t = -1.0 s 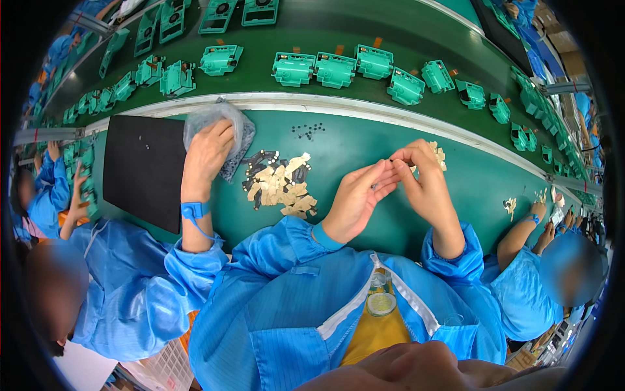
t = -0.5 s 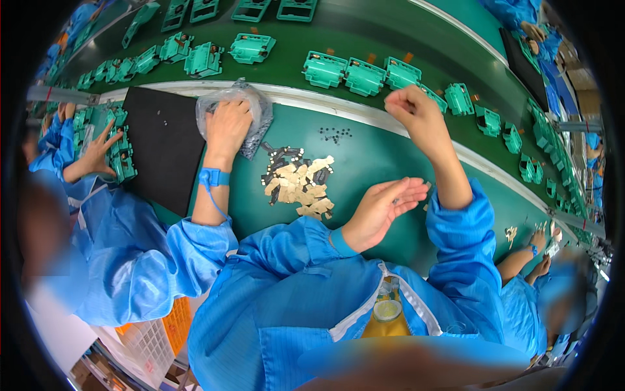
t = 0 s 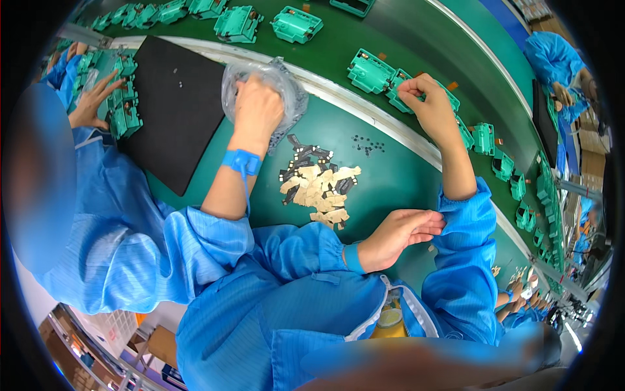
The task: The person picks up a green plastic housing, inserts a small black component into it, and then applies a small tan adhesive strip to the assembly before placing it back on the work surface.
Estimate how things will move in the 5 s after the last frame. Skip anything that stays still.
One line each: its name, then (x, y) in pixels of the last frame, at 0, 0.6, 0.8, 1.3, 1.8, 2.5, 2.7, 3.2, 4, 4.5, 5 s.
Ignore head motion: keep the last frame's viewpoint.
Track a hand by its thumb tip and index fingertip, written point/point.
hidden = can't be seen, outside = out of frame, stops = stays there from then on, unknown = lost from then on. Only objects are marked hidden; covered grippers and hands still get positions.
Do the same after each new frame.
left hand: (427, 211)/(439, 217) (430, 214)/(442, 219) (430, 212)/(442, 219) (423, 206)/(438, 213) (407, 189)/(429, 192) (404, 185)/(432, 194) (408, 186)/(434, 196) (406, 187)/(428, 192) (413, 193)/(436, 203) (412, 192)/(434, 201) (399, 180)/(428, 181)
right hand: (401, 94)/(400, 91) (399, 90)/(399, 89) (395, 89)/(398, 88) (389, 87)/(392, 85) (419, 220)/(423, 213) (424, 218)/(426, 214) (421, 219)/(425, 216) (439, 169)/(441, 168) (429, 114)/(430, 117) (423, 110)/(426, 113) (432, 210)/(436, 205)

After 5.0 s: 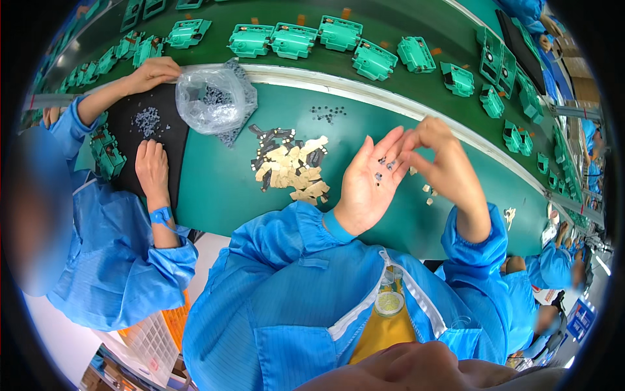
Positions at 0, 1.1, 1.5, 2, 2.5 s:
handful of small dark components: (384, 167) (391, 178) (395, 179) stops
left hand: (366, 136)/(401, 129) (385, 147)/(415, 145) (388, 149)/(420, 149) stops
right hand: (412, 156)/(414, 150) (358, 36)/(361, 39) (327, 27)/(334, 27) (326, 23)/(331, 24) (322, 23)/(325, 24)

